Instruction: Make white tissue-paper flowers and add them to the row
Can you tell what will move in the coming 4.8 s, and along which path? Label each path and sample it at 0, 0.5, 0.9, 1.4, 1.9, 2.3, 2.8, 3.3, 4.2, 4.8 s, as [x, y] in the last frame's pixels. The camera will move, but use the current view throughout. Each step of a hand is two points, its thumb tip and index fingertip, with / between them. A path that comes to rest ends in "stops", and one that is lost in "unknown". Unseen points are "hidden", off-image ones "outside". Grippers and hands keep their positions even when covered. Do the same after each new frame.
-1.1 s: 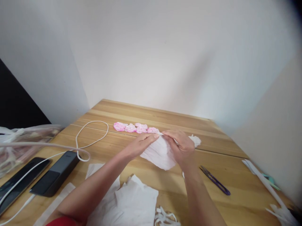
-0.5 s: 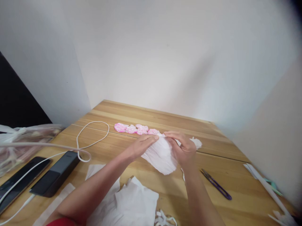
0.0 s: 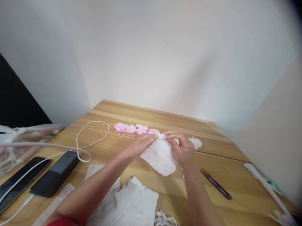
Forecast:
white tissue paper sheet: [160, 156] [160, 155] [159, 152] [159, 153] [156, 150] [158, 152] [161, 154] [157, 150] [157, 152] [162, 150]
left hand: [159, 136]/[156, 145] [158, 136]/[154, 144] [158, 135]/[155, 145] [158, 135]/[154, 145] [157, 135]/[154, 143] [158, 135]/[156, 145] [164, 143]/[159, 149] [159, 135]/[150, 143] [158, 138]/[150, 144] [160, 142]/[156, 146]
right hand: [168, 138]/[166, 138] [166, 137]/[165, 138] [165, 136]/[163, 133] [164, 137]/[164, 137] [163, 138]/[163, 140] [163, 136]/[162, 136] [163, 137]/[161, 139] [164, 137]/[163, 138] [163, 137]/[162, 138] [166, 135]/[163, 130]

